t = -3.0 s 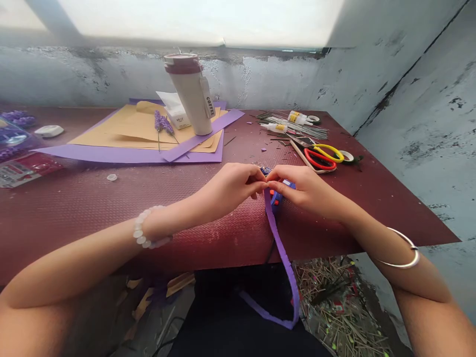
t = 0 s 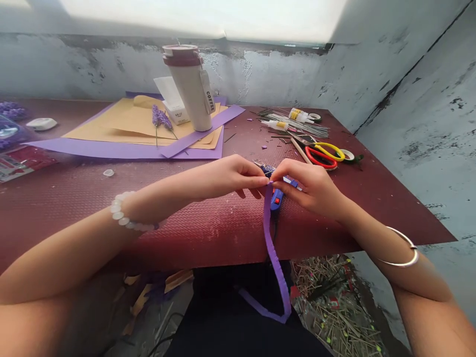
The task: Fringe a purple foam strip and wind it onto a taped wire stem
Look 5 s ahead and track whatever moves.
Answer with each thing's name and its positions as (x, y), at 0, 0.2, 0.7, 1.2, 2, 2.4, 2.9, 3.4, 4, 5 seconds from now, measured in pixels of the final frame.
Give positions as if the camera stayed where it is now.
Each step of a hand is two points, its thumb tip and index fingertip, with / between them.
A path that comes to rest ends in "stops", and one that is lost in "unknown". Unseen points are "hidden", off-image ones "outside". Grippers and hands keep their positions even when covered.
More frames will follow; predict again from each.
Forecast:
purple fringed foam strip: (275, 262) (272, 262) (272, 261) (271, 256) (263, 254) (269, 255) (269, 248) (269, 245) (272, 248) (273, 243)
thin taped wire stem: hidden hidden hidden (189, 183) hidden hidden (186, 183) (198, 190) (214, 198) hidden
left hand: (270, 183)/(269, 197) (272, 182)/(272, 198) (269, 187)/(268, 196) (266, 184)/(263, 190) (265, 190)/(265, 197) (267, 187)/(265, 197) (261, 179)/(259, 185) (268, 178)/(264, 188) (267, 184)/(264, 199) (267, 174)/(268, 187)
right hand: (272, 184)/(273, 187) (275, 183)/(274, 187) (277, 186)/(270, 194) (268, 186)/(270, 188) (270, 183)/(270, 189) (272, 188)/(270, 198) (270, 182)/(268, 179) (270, 179)/(270, 181) (273, 185)/(270, 192) (270, 178)/(266, 179)

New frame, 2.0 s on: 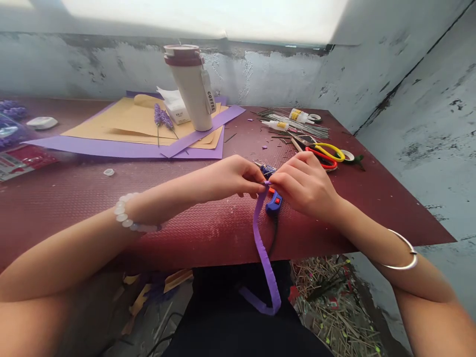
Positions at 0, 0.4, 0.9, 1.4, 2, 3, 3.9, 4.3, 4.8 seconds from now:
purple fringed foam strip: (263, 254) (269, 255) (269, 248) (269, 245) (272, 248) (273, 243) (279, 240) (270, 247) (266, 239)
thin taped wire stem: hidden hidden (186, 182) (199, 189) (214, 198) hidden hidden hidden (168, 188)
left hand: (265, 190)/(266, 197) (267, 187)/(265, 197) (261, 180)/(260, 185) (268, 178)/(264, 188) (267, 184)/(264, 199) (267, 174)/(268, 187) (270, 186)/(266, 192) (269, 184)/(267, 196) (265, 178)/(260, 186)
right hand: (270, 183)/(270, 189) (273, 188)/(270, 198) (270, 182)/(268, 179) (271, 179)/(271, 181) (274, 185)/(270, 192) (270, 179)/(266, 179) (271, 178)/(266, 181) (275, 183)/(264, 187) (269, 185)/(262, 166)

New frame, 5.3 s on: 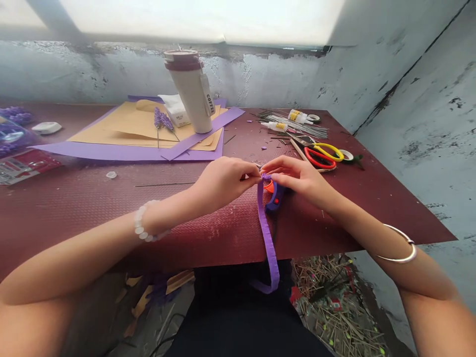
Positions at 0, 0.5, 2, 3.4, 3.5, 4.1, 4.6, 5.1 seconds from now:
purple fringed foam strip: (267, 236) (265, 242) (262, 245) (269, 242) (270, 240) (265, 241) stops
thin taped wire stem: (190, 182) (196, 180) (218, 196) (220, 197) (216, 200) hidden hidden (213, 204)
left hand: (256, 179)/(257, 184) (260, 181)/(256, 187) (265, 183)/(266, 201) (268, 180)/(267, 199) (267, 179)/(268, 200) (272, 182)/(266, 196) (265, 184)/(263, 191) (271, 189)/(268, 199)
right hand: (270, 178)/(264, 173) (263, 192)/(262, 181) (270, 183)/(266, 187) (270, 181)/(271, 184) (271, 180)/(271, 183) (275, 183)/(270, 187) (269, 183)/(267, 184) (272, 182)/(269, 186)

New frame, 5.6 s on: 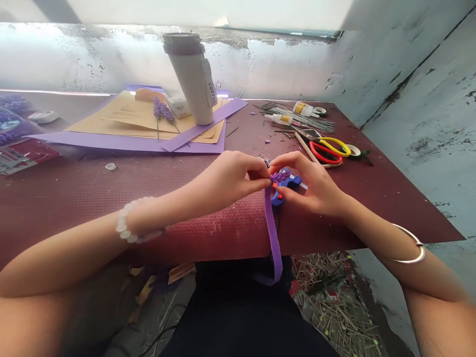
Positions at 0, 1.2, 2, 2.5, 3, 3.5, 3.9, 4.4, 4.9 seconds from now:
purple fringed foam strip: (273, 233) (270, 228) (274, 227) (278, 226) (277, 222) (273, 217) (265, 228) (269, 228) (265, 223)
thin taped wire stem: hidden (219, 204) (223, 207) (231, 205) (221, 207) (206, 190) (197, 178) hidden hidden
left hand: (270, 183)/(268, 189) (275, 180)/(271, 192) (275, 185)/(269, 195) (279, 179)/(276, 195) (280, 181)/(276, 198) (278, 177)/(270, 192) (270, 178)/(264, 185) (279, 181)/(268, 194) (274, 180)/(267, 189)
right hand: (275, 186)/(271, 175) (277, 175)/(274, 170) (269, 174)/(272, 177) (270, 175)/(277, 177) (282, 178)/(277, 185) (280, 185)/(274, 174) (270, 180)/(270, 184) (272, 179)/(273, 184) (273, 179)/(271, 174)

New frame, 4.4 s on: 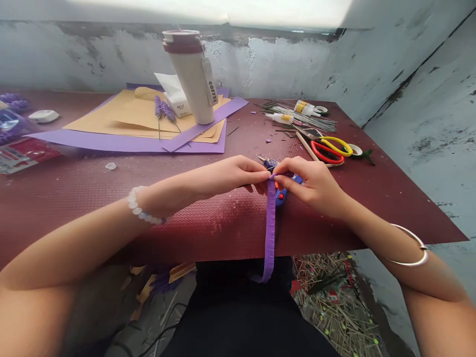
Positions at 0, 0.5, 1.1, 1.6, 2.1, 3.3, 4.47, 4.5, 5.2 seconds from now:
purple fringed foam strip: (270, 228) (266, 224) (264, 228) (271, 222) (262, 224) (264, 225) (281, 214) (281, 214) (267, 230)
thin taped wire stem: hidden hidden (216, 202) (217, 198) hidden (231, 191) (231, 189) (231, 189) (186, 185)
left hand: (280, 181)/(269, 193) (275, 180)/(268, 189) (275, 182)/(270, 194) (276, 182)/(268, 194) (273, 178)/(269, 188) (276, 182)/(268, 194) (274, 177)/(275, 195) (274, 177)/(275, 195) (266, 176)/(264, 184)
right hand: (273, 179)/(274, 184) (274, 179)/(272, 174) (274, 177)/(272, 180) (279, 179)/(272, 188) (275, 180)/(270, 171) (276, 177)/(272, 183) (276, 176)/(274, 180) (276, 176)/(273, 181) (274, 180)/(270, 177)

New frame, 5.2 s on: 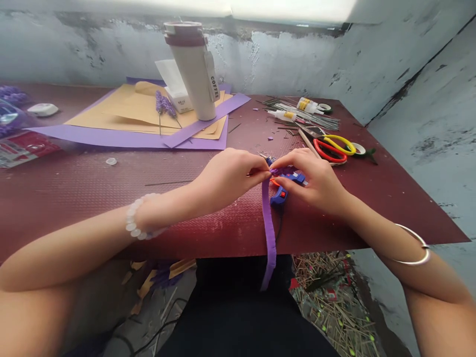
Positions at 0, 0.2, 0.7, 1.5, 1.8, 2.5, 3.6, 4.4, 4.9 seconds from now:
purple fringed foam strip: (269, 228) (269, 224) (267, 230) (274, 221) (271, 228) (271, 224) (270, 221) (267, 217) (230, 219)
thin taped wire stem: (187, 181) (186, 184) (182, 191) (185, 185) (187, 182) hidden (194, 208) (225, 196) (225, 197)
left hand: (268, 174)/(266, 181) (268, 177)/(266, 185) (265, 182)/(263, 187) (272, 181)/(269, 192) (260, 172)/(258, 177) (270, 177)/(266, 185) (271, 176)/(266, 184) (266, 174)/(256, 184) (263, 185)/(252, 187)
right hand: (276, 178)/(272, 174) (273, 175)/(275, 179) (271, 176)/(274, 181) (280, 177)/(273, 188) (267, 182)/(269, 172) (271, 176)/(273, 178) (280, 183)/(278, 147) (300, 140)/(293, 165) (290, 145)/(288, 161)

